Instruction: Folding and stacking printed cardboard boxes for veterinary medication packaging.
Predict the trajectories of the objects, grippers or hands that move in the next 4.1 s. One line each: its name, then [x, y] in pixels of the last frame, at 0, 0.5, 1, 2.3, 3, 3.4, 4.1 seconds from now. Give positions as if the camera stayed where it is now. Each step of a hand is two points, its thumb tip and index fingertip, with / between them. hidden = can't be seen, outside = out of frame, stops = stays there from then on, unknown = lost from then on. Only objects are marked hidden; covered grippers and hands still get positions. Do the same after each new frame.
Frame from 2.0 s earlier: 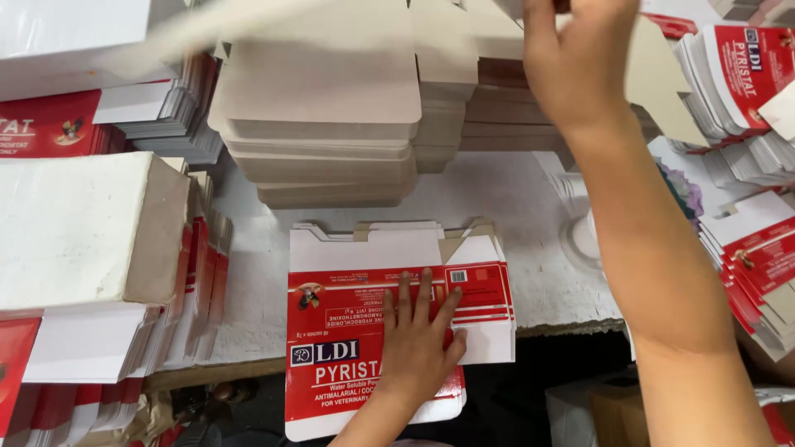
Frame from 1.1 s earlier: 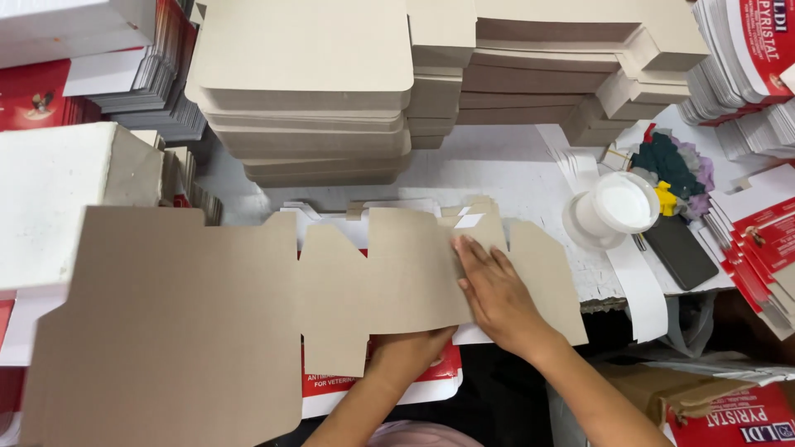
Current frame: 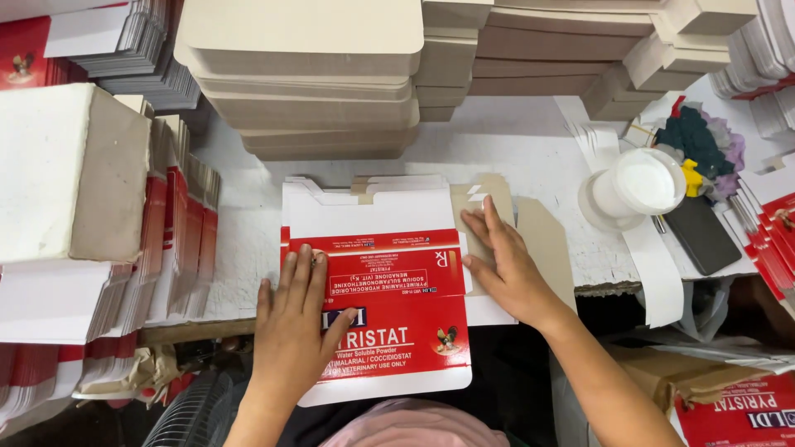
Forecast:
left hand: [353, 313]/[318, 257] [353, 312]/[320, 254] [394, 404]/[395, 310] [398, 402]/[377, 315] [398, 402]/[375, 315] [399, 403]/[375, 314] [353, 318]/[333, 263]
right hand: [465, 256]/[492, 192] [462, 262]/[491, 192] [574, 222]/[602, 175] [507, 257]/[490, 240] [483, 255]/[464, 238] [522, 292]/[506, 269] [574, 259]/[593, 216]

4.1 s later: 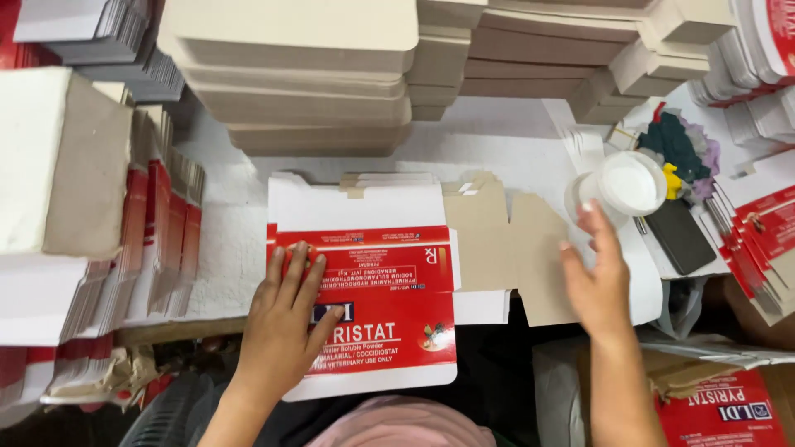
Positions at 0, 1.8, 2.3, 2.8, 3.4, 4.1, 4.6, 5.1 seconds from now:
red and white Pyristat carton blank: [391, 12] [391, 12] [391, 12] [391, 12] [391, 12] outside [319, 290] [320, 298]
right hand: [559, 250]/[577, 207] [465, 262]/[487, 212] [463, 261]/[486, 211] [464, 264]/[486, 213] [475, 222]/[518, 150] outside [438, 321]/[432, 283] [461, 247]/[479, 194]

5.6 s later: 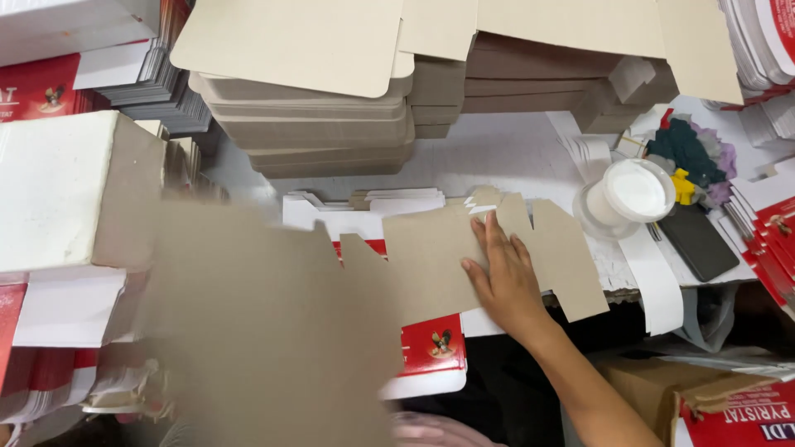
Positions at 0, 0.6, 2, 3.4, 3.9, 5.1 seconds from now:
red and white Pyristat carton blank: [348, 304] [417, 302] [396, 309] [395, 302] [385, 293] [383, 305]
left hand: [398, 421]/[399, 344] [383, 318]/[358, 267] [386, 419]/[358, 327] [384, 417]/[358, 320] [350, 346]/[327, 290] [466, 305]/[457, 257]
right hand: [466, 263]/[492, 213] [495, 255]/[517, 201] [481, 267]/[469, 230] [582, 267]/[576, 228] [486, 279]/[511, 218] [474, 274]/[499, 223]

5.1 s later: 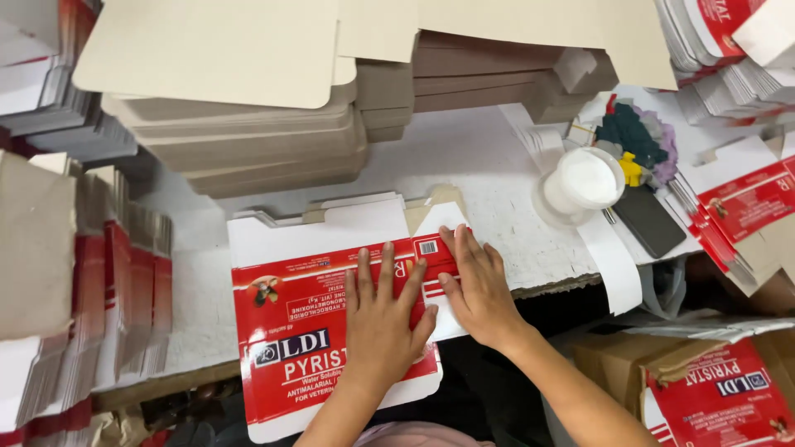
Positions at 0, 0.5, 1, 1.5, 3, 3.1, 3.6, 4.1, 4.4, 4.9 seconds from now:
red and white Pyristat carton blank: [348, 317] [349, 309] [352, 302] [349, 296] [351, 310] [350, 312] [359, 303] [365, 314] [388, 297] [399, 278]
stack of folded red and white cartons: [348, 317] [348, 317] [348, 317] [348, 317] [348, 317] [348, 317] [360, 305] [366, 313] [388, 281] [398, 247]
left hand: [435, 307]/[423, 258] [434, 303]/[421, 254] [433, 302]/[423, 254] [433, 302]/[422, 254] [433, 303]/[406, 246] [432, 306]/[406, 252] [300, 319]/[240, 297] [287, 336]/[288, 310] [286, 359]/[270, 315] [279, 338]/[233, 295]
right hand: [442, 273]/[463, 220] [589, 211]/[598, 186] [605, 210]/[634, 188] [632, 171]/[641, 166] [443, 251]/[464, 200] [441, 251]/[462, 200] [447, 248]/[472, 190] [453, 250]/[486, 188] [514, 234]/[555, 166] [504, 246]/[551, 178]

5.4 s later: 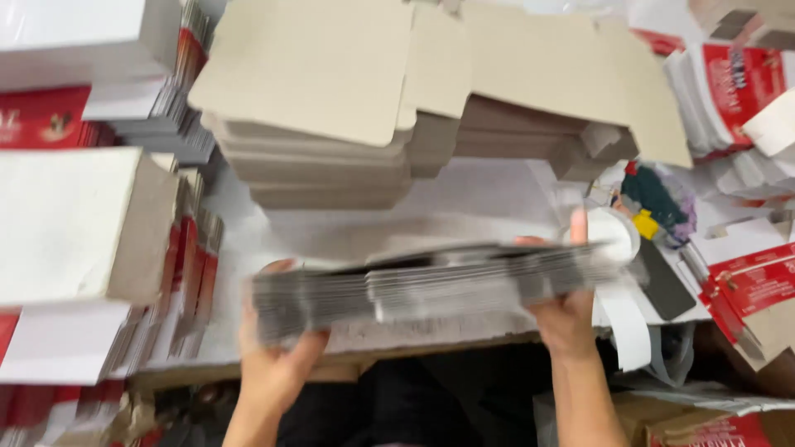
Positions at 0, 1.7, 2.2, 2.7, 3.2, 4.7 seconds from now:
red and white Pyristat carton blank: hidden [20, 272] outside outside outside outside
stack of folded red and white cartons: [429, 286] outside outside outside outside [156, 259]
white wrapped block weight: [77, 228] hidden [24, 216] [66, 132] [194, 50] [60, 239]
left hand: [321, 323]/[286, 278] outside unknown
right hand: [520, 292]/[578, 219] [317, 216]/[301, 163] outside [52, 200]/outside [165, 136]/outside [485, 303]/[490, 274]

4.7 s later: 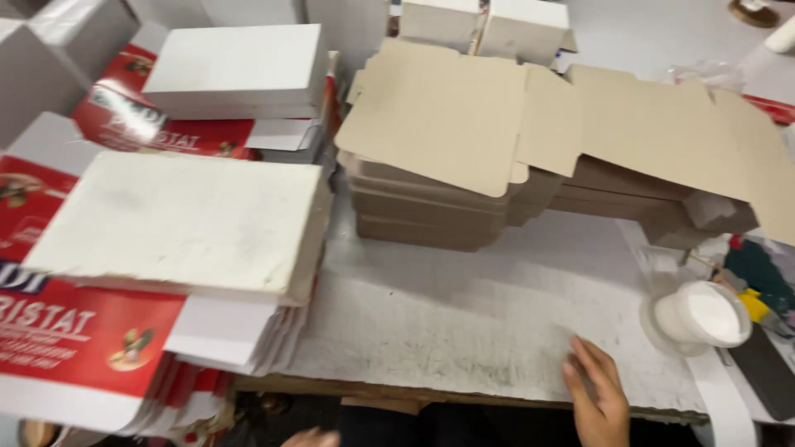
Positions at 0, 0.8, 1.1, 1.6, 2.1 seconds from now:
flat beige carton blank: [544, 122] [540, 105] [536, 113] [524, 124] [524, 124]
right hand: [562, 361]/[569, 332] [579, 354]/[589, 338] [577, 351]/[585, 336] [552, 259]/[562, 235] [537, 236]/[556, 219]

